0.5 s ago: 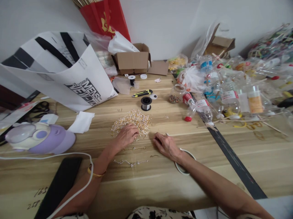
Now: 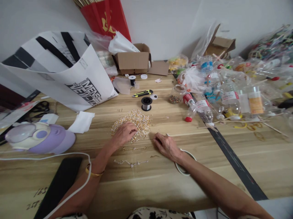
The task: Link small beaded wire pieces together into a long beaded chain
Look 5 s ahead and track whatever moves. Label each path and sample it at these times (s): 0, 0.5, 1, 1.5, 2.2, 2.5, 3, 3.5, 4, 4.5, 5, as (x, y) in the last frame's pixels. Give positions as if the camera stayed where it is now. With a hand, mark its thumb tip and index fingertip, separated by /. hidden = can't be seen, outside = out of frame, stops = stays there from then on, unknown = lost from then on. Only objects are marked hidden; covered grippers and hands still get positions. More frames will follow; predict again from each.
left hand: (135, 131)/(137, 133) (136, 137)/(137, 139) (136, 129)/(138, 129) (139, 131)/(139, 133) (136, 127)/(138, 126) (136, 129)/(136, 130) (139, 131)/(139, 133) (138, 128)/(139, 127) (138, 128)/(140, 127) (139, 128)/(140, 128) (139, 129)/(140, 129)

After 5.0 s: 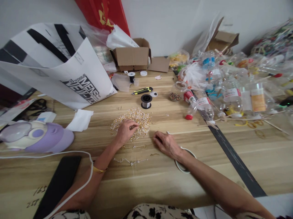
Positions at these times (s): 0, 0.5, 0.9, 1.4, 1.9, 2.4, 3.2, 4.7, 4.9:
left hand: (138, 127)/(139, 128) (140, 128)/(140, 129) (138, 126)/(138, 128) (137, 125)/(138, 127) (136, 125)/(138, 125) (134, 128)/(135, 130) (132, 126)/(133, 129) (132, 124)/(134, 125) (133, 123)/(132, 127)

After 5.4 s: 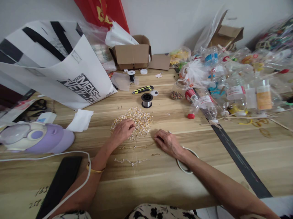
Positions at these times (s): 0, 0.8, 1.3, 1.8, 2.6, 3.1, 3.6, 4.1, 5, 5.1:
left hand: (134, 127)/(134, 129) (132, 123)/(135, 123) (134, 124)/(134, 125) (134, 124)/(135, 125) (135, 124)/(135, 126) (136, 125)/(137, 127) (135, 125)/(137, 124) (132, 126)/(135, 122) (134, 129)/(134, 132) (134, 129)/(134, 132)

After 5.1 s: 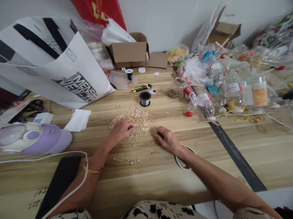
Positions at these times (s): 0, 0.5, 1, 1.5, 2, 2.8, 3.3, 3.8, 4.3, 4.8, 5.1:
small beaded wire piece: hidden hidden hidden hidden hidden hidden (144, 129) (150, 134) stops
left hand: (133, 128)/(133, 131) (133, 129)/(133, 132) (134, 129)/(133, 132) (133, 130)/(135, 132) (137, 130)/(138, 131) (136, 130)/(136, 133) (144, 129)/(144, 130) (150, 134)/(149, 133) stops

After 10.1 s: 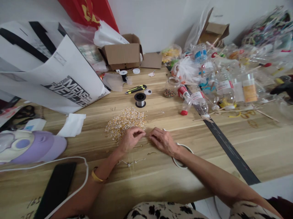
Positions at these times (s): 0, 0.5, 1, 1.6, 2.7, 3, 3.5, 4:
left hand: (145, 133)/(145, 136) (136, 126)/(137, 127) (144, 133)/(145, 134) (141, 130)/(141, 131) (135, 132)/(136, 135) (136, 131)/(138, 130) (133, 127)/(134, 130) (133, 125)/(136, 126)

